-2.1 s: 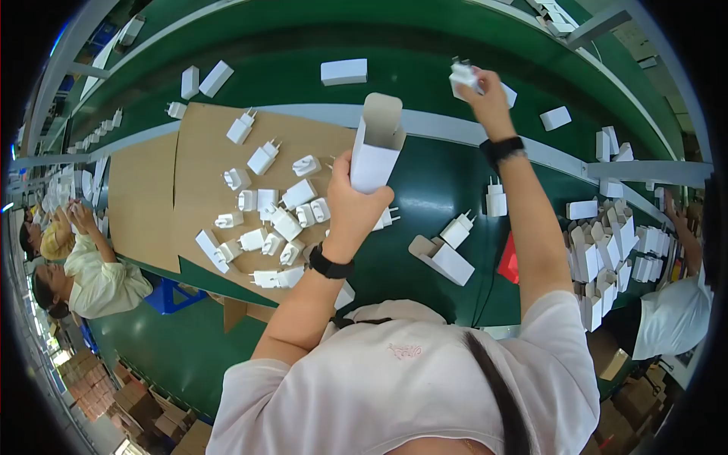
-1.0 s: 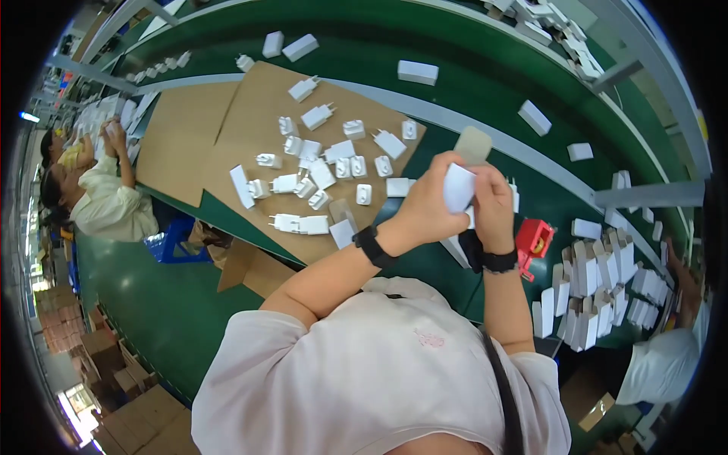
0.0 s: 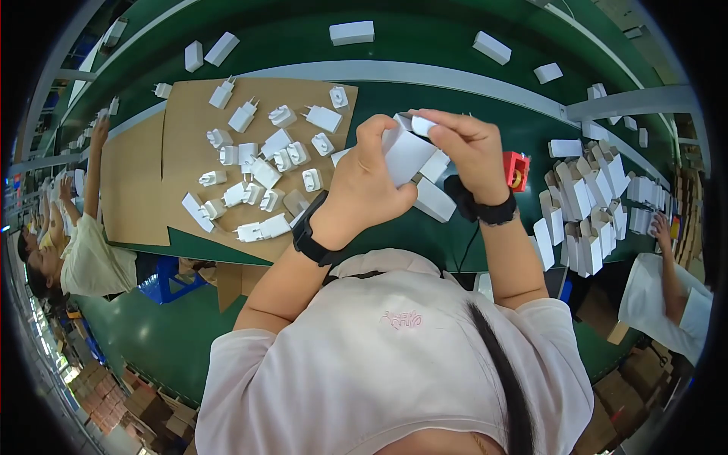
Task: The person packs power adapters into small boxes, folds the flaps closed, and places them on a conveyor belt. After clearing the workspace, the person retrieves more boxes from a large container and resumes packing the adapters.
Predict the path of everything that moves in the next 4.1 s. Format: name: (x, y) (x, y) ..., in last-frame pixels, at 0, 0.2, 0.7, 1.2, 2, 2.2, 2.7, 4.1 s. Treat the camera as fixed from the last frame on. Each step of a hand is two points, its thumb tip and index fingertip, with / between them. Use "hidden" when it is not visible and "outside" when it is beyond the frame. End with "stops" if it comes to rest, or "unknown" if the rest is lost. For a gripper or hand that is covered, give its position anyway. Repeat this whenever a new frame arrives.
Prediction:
small white box: (407, 150) (407, 144) (405, 142) (469, 46) (483, 51) stops
small white box: (433, 201) (433, 201) (433, 201) (439, 201) (384, 161) (385, 157) (406, 150) (411, 163)
white power adapter: (476, 135) (476, 135) (476, 135) (476, 135) (476, 135) (471, 130) (455, 138) hidden
left hand: (404, 178)/(389, 121) (404, 175)/(389, 118) (402, 172)/(392, 117) (426, 208)/(430, 170) (408, 165)/(384, 143) (403, 160)/(384, 138) (410, 179)/(396, 134) (420, 200)/(398, 131)
right hand: (432, 131)/(420, 111) (431, 134)/(419, 114) (422, 155)/(412, 132) (490, 49)/(488, 47) (424, 165)/(439, 130) (468, 139)/(482, 119) (462, 146)/(467, 121) (429, 162)/(420, 139)

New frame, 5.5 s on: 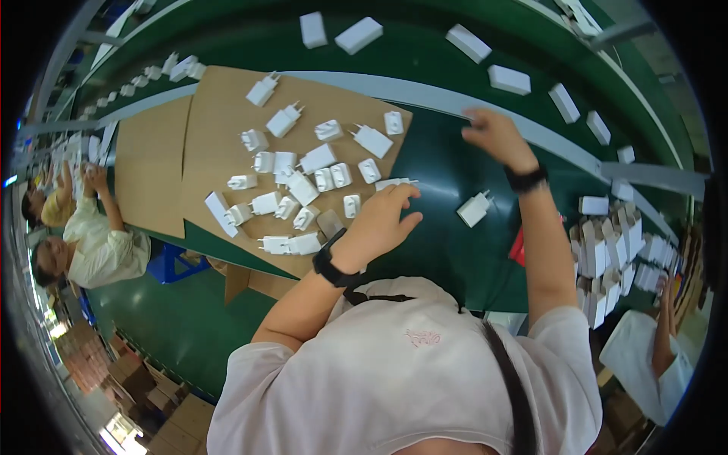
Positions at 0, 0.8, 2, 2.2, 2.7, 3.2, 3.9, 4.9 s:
large cardboard carton: (253, 282) (251, 313) (248, 297) (247, 287) stops
bunch of small white boxes: hidden (311, 231) (311, 231) (308, 249) (330, 241) (340, 246) (340, 245) (258, 247)
left hand: (416, 217)/(413, 195) (288, 322)/(288, 321) (258, 304)/(245, 300) (276, 273)/(261, 274) (304, 258)/(301, 260) (313, 268)/(323, 264) (307, 255)/(313, 246) (213, 291)/(237, 267)
right hand: (468, 134)/(466, 111) (325, 327)/(313, 316) (288, 201)/(285, 188) (279, 217)/(281, 202) (299, 222)/(301, 213) (319, 233)/(326, 224) (311, 241)/(318, 236) (257, 269)/(256, 246)

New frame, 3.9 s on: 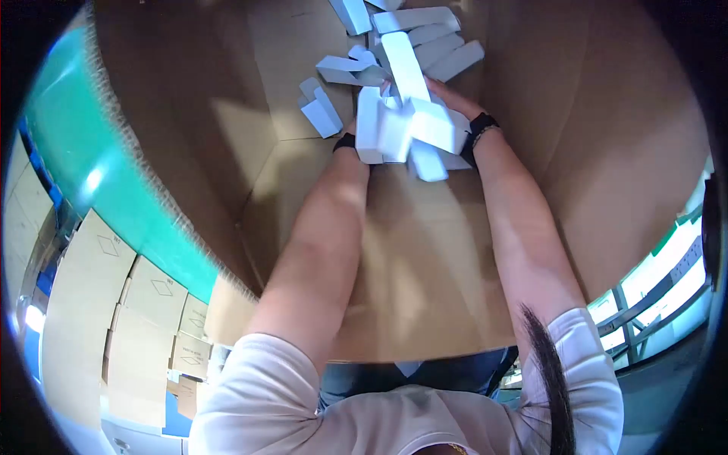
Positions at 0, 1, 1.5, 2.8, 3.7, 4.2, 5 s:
bunch of small white boxes: (407, 119) hidden (610, 390) (613, 441) stops

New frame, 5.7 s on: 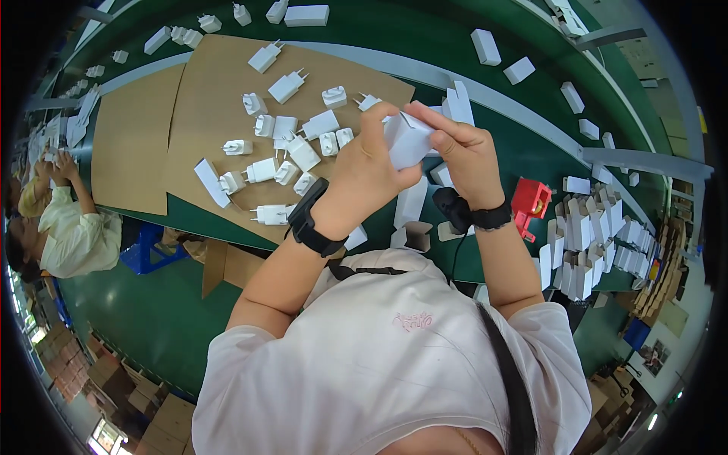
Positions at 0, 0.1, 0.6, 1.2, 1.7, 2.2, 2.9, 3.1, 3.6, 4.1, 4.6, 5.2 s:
small white box: (409, 139) (403, 132) (410, 65) (513, 58) stops
small white box: hidden hidden hidden (407, 118) (322, 116) (373, 121) (402, 137) (400, 137) (404, 143) (407, 128) (419, 138) (426, 131)
white power adapter: (370, 104) (370, 104) (370, 104) (370, 104) (368, 99) (414, 100) hidden hidden hidden hidden hidden hidden
left hand: (416, 162)/(390, 108) (417, 159)/(389, 105) (405, 145)/(365, 96) (425, 156)/(401, 118) (359, 150)/(308, 123) (388, 151)/(356, 111) (428, 166)/(391, 106) (421, 166)/(383, 107) (416, 167)/(391, 109) (415, 152)/(399, 97) (412, 165)/(404, 105) (419, 158)/(408, 95)
right hand: (428, 137)/(415, 113) (421, 140)/(410, 115) (435, 53)/(430, 43) (419, 132)/(426, 111) (374, 113)/(383, 94) (417, 116)/(429, 79) (420, 132)/(412, 117) (428, 126)/(416, 108) (431, 143)/(419, 116) (420, 130)/(415, 99) (430, 124)/(417, 109) (429, 130)/(424, 92)

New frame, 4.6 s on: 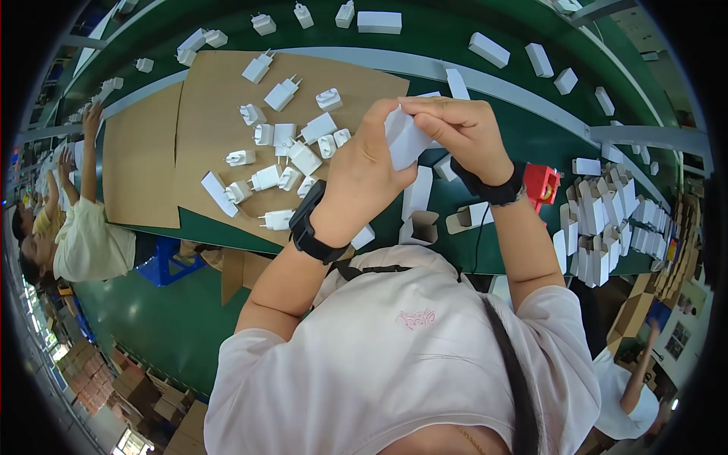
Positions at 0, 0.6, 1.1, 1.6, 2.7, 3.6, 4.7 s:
small white box: (406, 136) (414, 131) (471, 50) (553, 69) stops
small white box: (457, 86) (457, 86) (457, 86) (440, 77) (372, 95) (389, 110) (387, 129)
left hand: (408, 162)/(391, 103) (413, 156)/(392, 93) (393, 154)/(375, 120) (422, 138)/(397, 108) (389, 120)/(361, 86) (400, 126)/(380, 81) (395, 140)/(380, 102)
right hand: (420, 120)/(405, 106) (416, 126)/(407, 88) (483, 35)/(484, 37) (439, 91)/(449, 63) (414, 40)/(416, 15) (410, 104)/(399, 83) (414, 119)/(399, 99)

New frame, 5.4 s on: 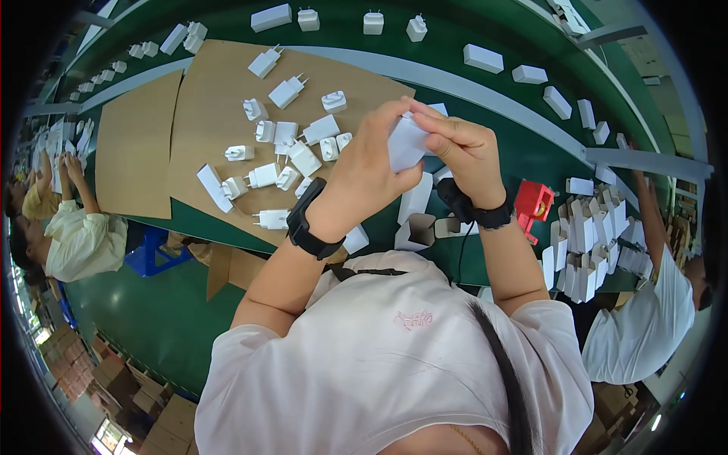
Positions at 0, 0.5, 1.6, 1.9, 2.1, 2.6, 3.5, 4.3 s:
small white box: (407, 142) (404, 144) (409, 160) (414, 150) (413, 157) (444, 118) (500, 56) (500, 56)
white power adapter: (416, 28) (416, 28) (416, 28) (416, 28) (416, 28) (416, 28) (603, 105) (567, 219)
left hand: (418, 168)/(402, 105) (416, 169)/(393, 112) (423, 182)/(419, 128) (426, 174)/(412, 127) (427, 176)/(415, 128) (417, 166)/(388, 110) (441, 150)/(433, 126) (465, 154)/(455, 132)
right hand: (425, 142)/(413, 116) (431, 146)/(423, 109) (427, 165)/(417, 138) (434, 162)/(433, 124) (425, 170)/(426, 133) (463, 103)/(466, 76) (562, 96)/(556, 68) (502, 193)/(513, 161)

